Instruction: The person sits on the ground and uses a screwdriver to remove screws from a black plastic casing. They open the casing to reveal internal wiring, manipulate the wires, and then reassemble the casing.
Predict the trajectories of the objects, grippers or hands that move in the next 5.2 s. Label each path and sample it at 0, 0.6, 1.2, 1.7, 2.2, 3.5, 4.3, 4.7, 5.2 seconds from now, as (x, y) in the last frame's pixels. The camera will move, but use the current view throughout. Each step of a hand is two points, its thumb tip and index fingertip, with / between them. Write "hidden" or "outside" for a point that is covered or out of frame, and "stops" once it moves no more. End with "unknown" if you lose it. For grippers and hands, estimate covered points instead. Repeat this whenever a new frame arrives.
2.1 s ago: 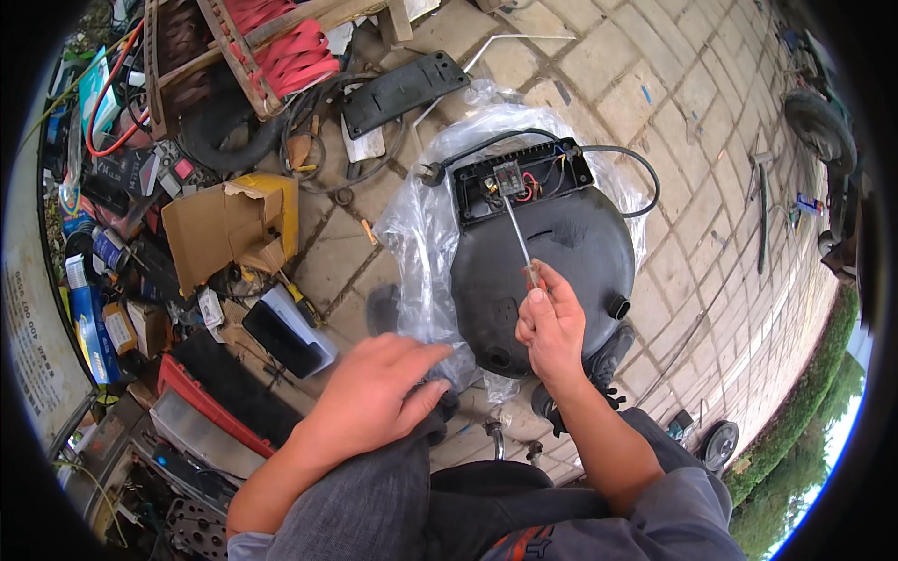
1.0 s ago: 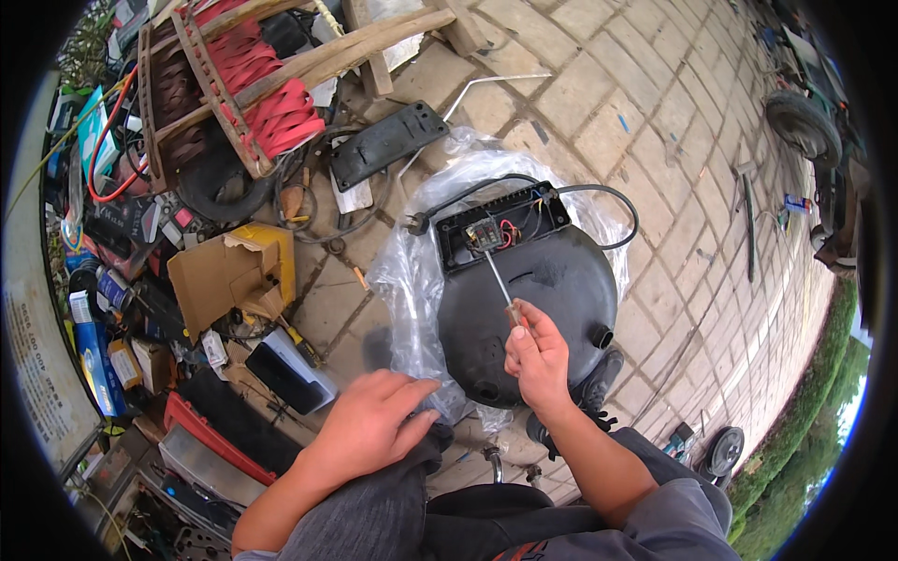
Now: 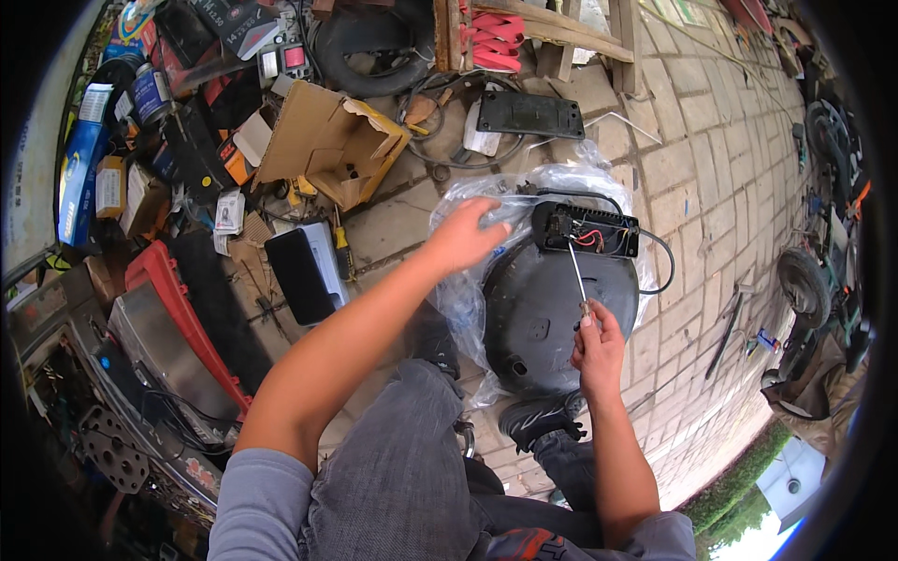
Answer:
round black appliance casing with wiring and cord: (561, 299) (561, 299) (557, 300) (557, 301) (571, 370) (573, 421) (572, 425) (577, 390) (569, 338)
red-handled screwdriver: (582, 295) (684, 297) (651, 283) (645, 276) (680, 368) (699, 379) (697, 382) (695, 362) (679, 320)
left hand: (507, 231)/(496, 206) (509, 242)/(509, 235) (500, 239)/(489, 245) (524, 259)/(497, 243) (514, 382)/(522, 311) (502, 429)/(525, 376) (501, 429)/(526, 379) (512, 395)/(522, 350) (508, 316)/(509, 289)
right hand: (587, 318)/(586, 305) (661, 322)/(664, 304) (637, 279)/(625, 296) (636, 276)/(621, 293) (663, 365)/(645, 356) (669, 388)/(647, 378) (668, 389)/(645, 378) (674, 364)/(651, 356) (660, 323)/(644, 320)

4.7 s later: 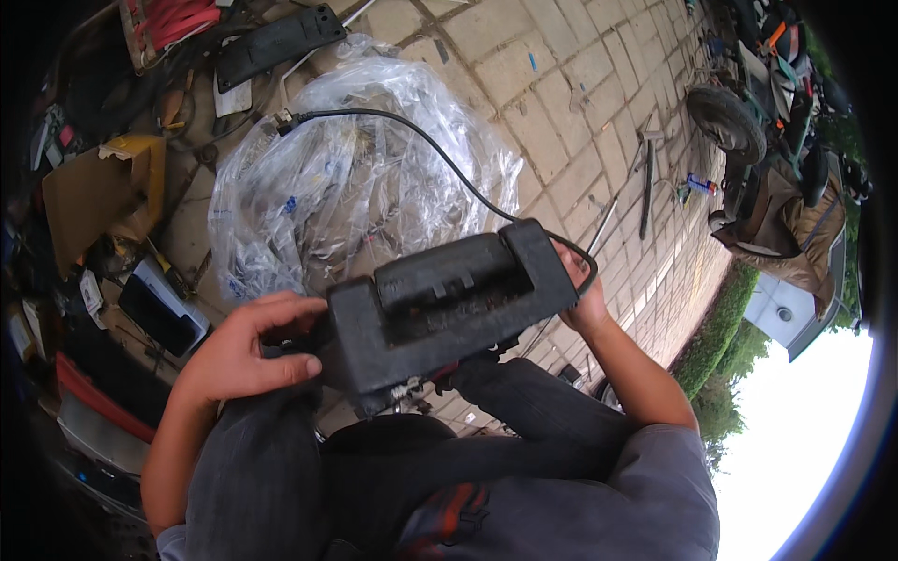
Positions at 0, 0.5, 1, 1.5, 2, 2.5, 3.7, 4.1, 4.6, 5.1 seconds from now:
round black appliance casing with wiring and cord: (442, 320) (413, 261) (412, 253) (405, 249) (405, 253) (413, 254) (409, 248) (404, 283) (429, 301) (444, 318)
red-handled screwdriver: (596, 238) (558, 192) (557, 191) (553, 185) (555, 182) (555, 176) (554, 190) (568, 228) (588, 225) (597, 229)
left hand: (317, 370)/(324, 309) (291, 278)/(305, 240) (294, 262)/(298, 226) (290, 249)/(303, 220) (291, 251)/(302, 221) (304, 251)/(316, 215) (272, 220)/(291, 213) (268, 283)/(281, 258) (295, 332)/(314, 303) (299, 348)/(320, 316)
right hand: (565, 249)/(536, 245) (532, 203)/(511, 206) (532, 199)/(510, 203) (526, 194)/(504, 197) (528, 195)/(506, 197) (531, 187)/(511, 194) (525, 199)/(502, 200) (538, 236)/(515, 230) (555, 242)/(527, 236) (564, 250)/(536, 244)

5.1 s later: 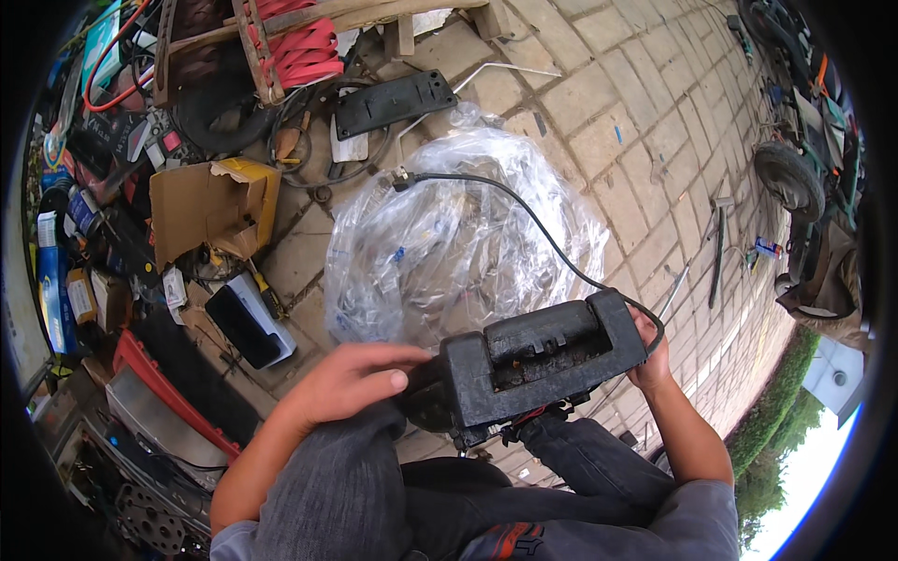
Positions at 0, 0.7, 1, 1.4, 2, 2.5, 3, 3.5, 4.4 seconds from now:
round black appliance casing with wiring and cord: (530, 372) (541, 399) (542, 400) (545, 399) (542, 399) (524, 367) (490, 285) (479, 285) (479, 285)
red-handled screwdriver: (669, 299) (676, 315) (673, 317) (676, 315) (676, 316) (666, 291) (608, 236) (615, 246) (497, 246)
left hand: (402, 383)/(422, 358) (404, 400)/(423, 382) (401, 402)/(424, 386) (406, 401)/(426, 385) (401, 408)/(423, 394) (403, 365)/(426, 352) (411, 244)/(419, 243) (408, 248)/(402, 223) (401, 262)/(408, 231)
right hand: (640, 318)/(615, 311) (639, 339)/(618, 329) (639, 340)/(617, 331) (642, 334)/(619, 326) (637, 341)/(617, 331) (636, 309)/(615, 302) (592, 232)/(576, 236) (588, 257)/(590, 246) (496, 257)/(484, 257)

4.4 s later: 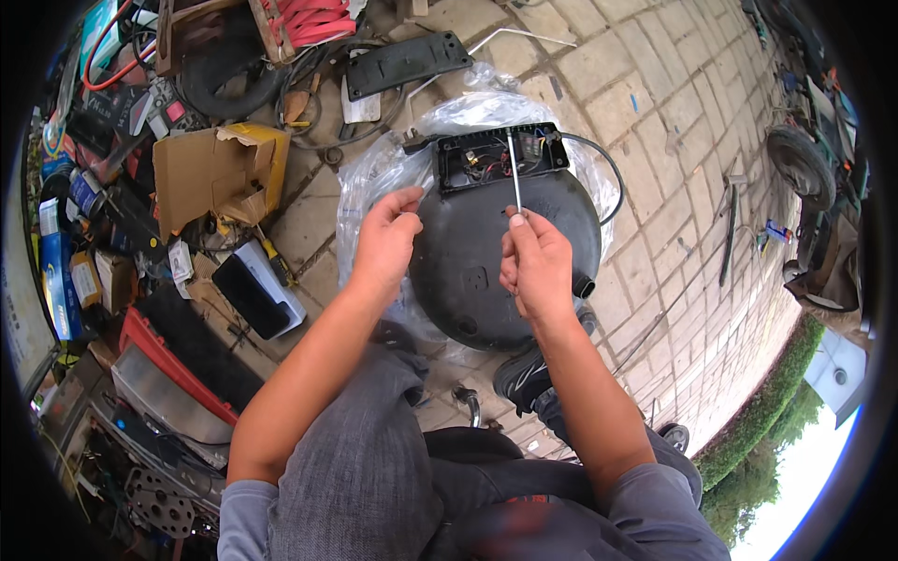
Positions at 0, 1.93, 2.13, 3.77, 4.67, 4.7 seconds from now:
red-handled screwdriver: (518, 203) (305, 253) stops
yellow and black screwdriver: (269, 248) (312, 271) (399, 243) (459, 189) (465, 172) (457, 167)
left hand: (417, 221)/(423, 191) (310, 265)/(299, 238) (371, 245)/(366, 211) (379, 241)/(371, 220) (400, 246)/(389, 222) (401, 245)/(390, 222)
right hand: (515, 217)/(502, 217) (328, 307)/(342, 264) (416, 289)/(438, 243) (470, 203)/(491, 200) (464, 184)/(493, 183) (461, 180)/(491, 178)

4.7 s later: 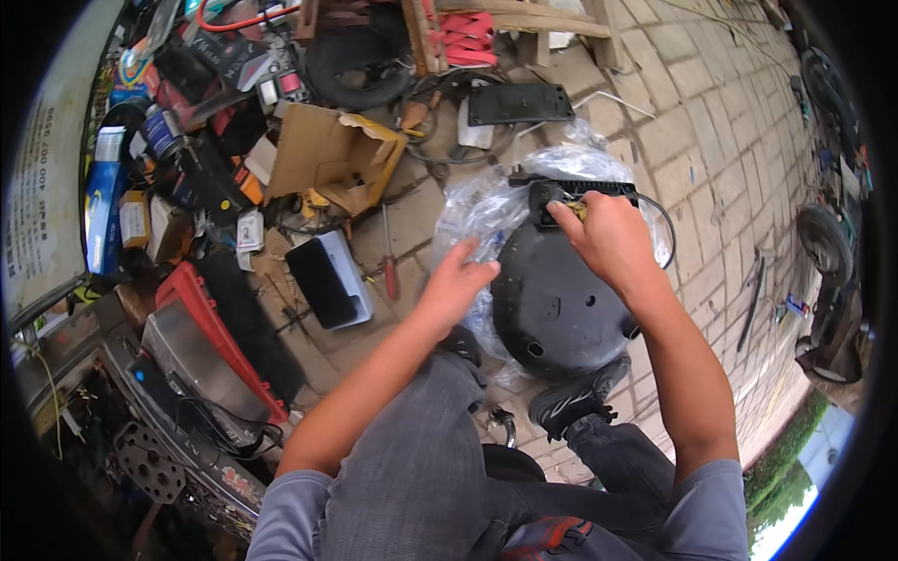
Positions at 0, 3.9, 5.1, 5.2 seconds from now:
left hand: (496, 265)/(480, 243) (310, 78)/(436, 62) (508, 201)/(516, 208) (505, 199)/(515, 202)
right hand: (563, 218)/(585, 222) (554, 206)/(549, 199) (561, 217)/(553, 213) (560, 218)/(553, 210)

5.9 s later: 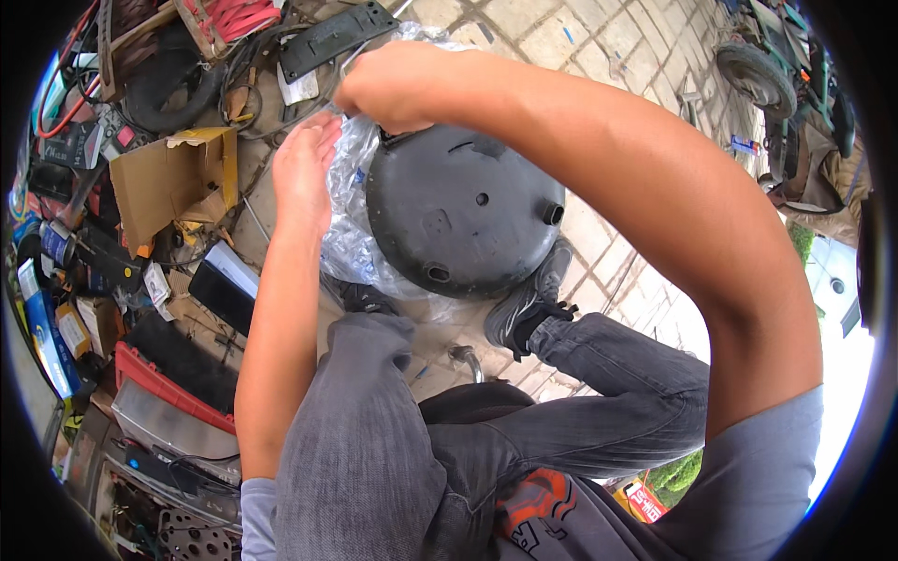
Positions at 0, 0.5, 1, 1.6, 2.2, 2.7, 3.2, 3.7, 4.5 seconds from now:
left hand: (314, 126)/(329, 114) (316, 123)/(332, 110) (318, 115)/(336, 103) (316, 117)/(334, 104) (315, 95)/(330, 80) (300, 99)/(312, 84) (299, 105)/(312, 92) (303, 109)/(313, 96) (309, 119)/(322, 106)
right hand: (378, 117)/(377, 104) (382, 113)/(376, 110) (359, 113)/(385, 90) (364, 115)/(378, 91) (371, 121)/(357, 108) (397, 118)/(378, 115) (390, 114)/(377, 110) (388, 114)/(376, 108) (378, 109)/(374, 95)

